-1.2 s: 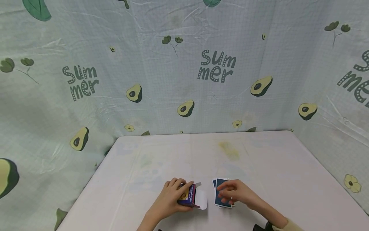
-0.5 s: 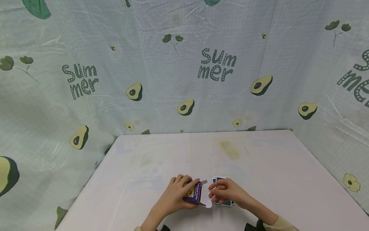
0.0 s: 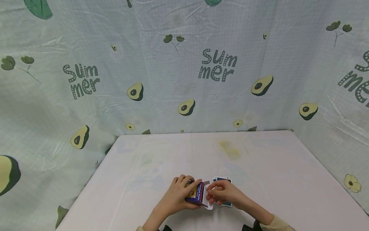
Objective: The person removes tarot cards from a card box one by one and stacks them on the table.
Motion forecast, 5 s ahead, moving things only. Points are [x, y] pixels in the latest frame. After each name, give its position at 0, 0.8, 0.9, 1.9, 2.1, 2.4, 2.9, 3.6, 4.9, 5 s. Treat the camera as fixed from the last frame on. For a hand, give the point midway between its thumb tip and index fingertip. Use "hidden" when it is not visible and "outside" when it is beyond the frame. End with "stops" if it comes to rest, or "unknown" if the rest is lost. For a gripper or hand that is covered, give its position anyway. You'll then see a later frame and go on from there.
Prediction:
purple tarot card box: [195, 193] [196, 194] [196, 194] [191, 195] [189, 195] [187, 195] [184, 195] [180, 196] [176, 196] [176, 197]
blue-backed tarot card: hidden hidden hidden [206, 199] [206, 199] [207, 198] [209, 199] [216, 196] [224, 187] [225, 187]
left hand: [199, 194] [200, 195] [200, 196] [195, 196] [194, 196] [191, 196] [188, 196] [183, 196] [180, 196] [180, 197]
right hand: [204, 191] [203, 193] [203, 193] [207, 192] [209, 191] [212, 192] [218, 191] [226, 190] [232, 194] [232, 195]

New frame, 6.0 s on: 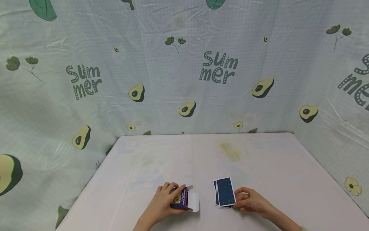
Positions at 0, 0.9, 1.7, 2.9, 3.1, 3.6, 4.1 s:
purple tarot card box: [180, 198] [180, 199] [183, 197] [191, 196] [193, 197] [196, 196] hidden
blue-backed tarot card: [226, 192] [225, 193] [223, 185] stops
left hand: [184, 198] [184, 199] [187, 197] [195, 197] [197, 197] [200, 197] unknown
right hand: [231, 200] [234, 202] [232, 195] [216, 189] [215, 190] [211, 192] [208, 195]

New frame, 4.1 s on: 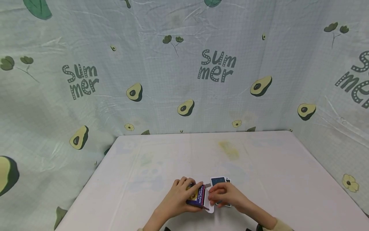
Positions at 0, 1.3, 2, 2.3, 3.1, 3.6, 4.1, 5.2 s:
purple tarot card box: hidden [198, 198] [196, 197] [194, 197] [187, 197] [185, 197] stops
blue-backed tarot card: hidden hidden [209, 201] [210, 201] [215, 200] [219, 197] [223, 191] [228, 187]
right hand: [207, 194] [205, 195] [209, 194] [213, 193] [224, 192] [229, 190] [232, 188] [231, 194]

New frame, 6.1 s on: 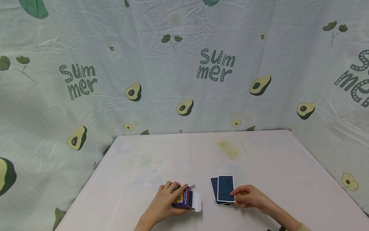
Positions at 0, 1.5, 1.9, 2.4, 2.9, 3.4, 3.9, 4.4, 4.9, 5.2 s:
purple tarot card box: [182, 198] [182, 196] [183, 195] [189, 196] [194, 194] [197, 194] [199, 193] [198, 194] [196, 194] [195, 195]
left hand: [186, 198] [186, 197] [187, 196] [193, 198] [199, 195] unknown
right hand: [229, 196] [229, 199] [229, 196] [223, 190] [216, 189] [210, 191] [207, 190] [208, 191] [209, 191] [212, 191]

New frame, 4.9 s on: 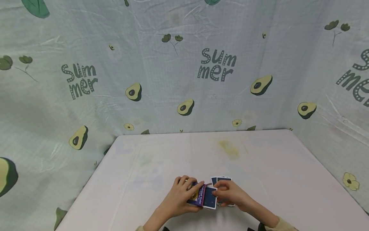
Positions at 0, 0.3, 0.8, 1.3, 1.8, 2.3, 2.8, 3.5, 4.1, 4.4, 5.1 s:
purple tarot card box: [197, 194] [196, 195] [195, 194] [192, 193] [187, 193] [185, 193] [182, 194] [185, 192] stops
blue-backed tarot card: [210, 198] [212, 197] [218, 199] [223, 197] [229, 194] [233, 193] [233, 189] [236, 184] [233, 186] [232, 187] [230, 188]
left hand: [201, 195] [200, 196] [199, 195] [196, 194] [191, 194] unknown
right hand: [210, 191] [213, 191] [219, 190] [227, 191] [234, 191] [238, 191] [238, 193] [236, 193] [232, 194] [233, 196] [235, 193]

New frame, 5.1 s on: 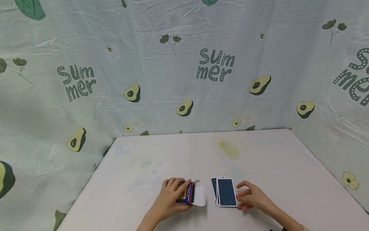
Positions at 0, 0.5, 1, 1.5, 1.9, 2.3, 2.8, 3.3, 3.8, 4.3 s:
purple tarot card box: [184, 193] [185, 193] [189, 193] [191, 190] [195, 192] [196, 194] [198, 196] stops
blue-backed tarot card: [227, 192] [219, 188] stops
left hand: [190, 193] [190, 193] [194, 194] [195, 191] [199, 193] [200, 194] [202, 197] stops
right hand: [234, 194] [232, 191] [223, 190] [215, 188] [210, 191] [206, 193] [205, 194] [205, 194] [206, 195] [209, 195]

